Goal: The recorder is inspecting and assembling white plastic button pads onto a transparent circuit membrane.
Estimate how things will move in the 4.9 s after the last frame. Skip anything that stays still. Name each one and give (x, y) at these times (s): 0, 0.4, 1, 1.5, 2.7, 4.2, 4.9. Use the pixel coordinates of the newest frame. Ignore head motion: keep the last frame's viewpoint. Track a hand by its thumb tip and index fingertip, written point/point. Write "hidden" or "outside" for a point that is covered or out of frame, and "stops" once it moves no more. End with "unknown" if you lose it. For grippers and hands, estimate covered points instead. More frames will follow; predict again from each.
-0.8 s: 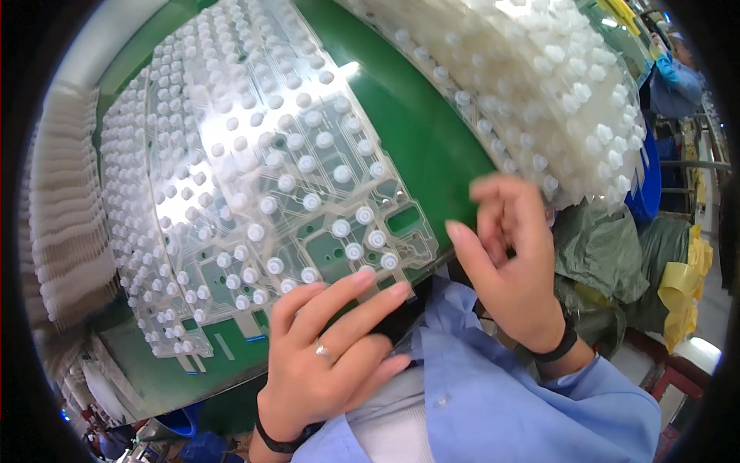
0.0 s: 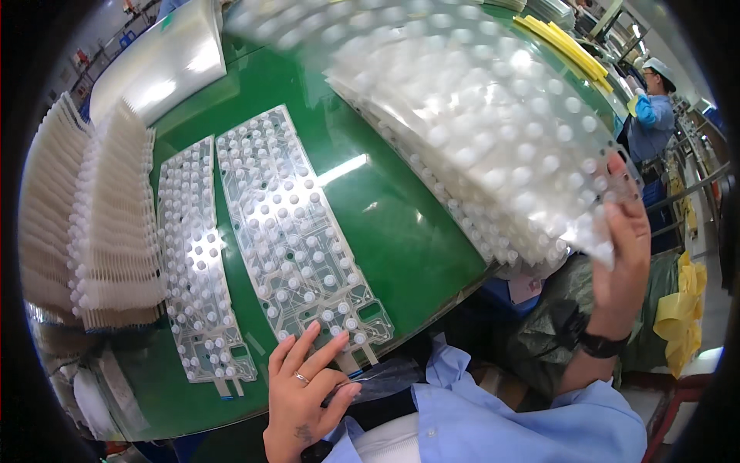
transparent circuit membrane with white buttons: (486, 116) (484, 159) stops
clear plastic backing film: (385, 377) (402, 373) (378, 397) (384, 379) hidden (383, 400) (400, 373)
left hand: (356, 389)/(340, 387) (377, 397)/(357, 389) (402, 407)/(377, 394) (375, 392)/(345, 392) unknown
right hand: (608, 204)/(602, 159) (597, 223)/(620, 186) (393, 398)/(390, 388) (419, 296)/(418, 293) (399, 289)/(396, 285) (409, 393)/(405, 379) (415, 312)/(415, 309)

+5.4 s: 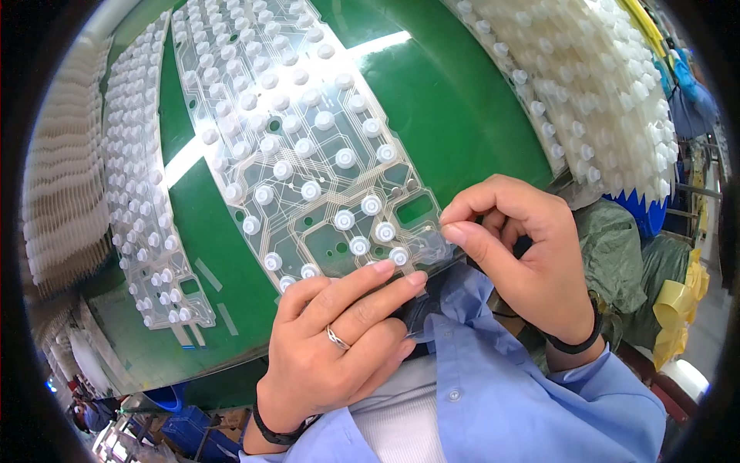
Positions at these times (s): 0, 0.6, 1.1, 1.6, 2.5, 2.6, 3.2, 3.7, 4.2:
transparent circuit membrane with white buttons: (287, 122) (287, 122) (287, 122) outside (612, 12) (610, 14) hidden outside outside
clear plastic backing film: (419, 319) (419, 317) (412, 321) (383, 372) (386, 350) (387, 349) (390, 345) (214, 391) (81, 369)
left hand: (403, 337)/(384, 337) (396, 336)/(381, 337) (389, 345)/(369, 343) (347, 387)/(338, 382) (345, 372)/(337, 364) (347, 371)/(339, 363) (348, 365)/(338, 360) (187, 395)/(193, 384) (91, 371)/(86, 374)
right hand: (454, 232)/(452, 222) (451, 234)/(453, 224) (473, 229)/(483, 221) (576, 203)/(535, 173) (690, 160)/(693, 113) (686, 163)/(689, 115) unknown

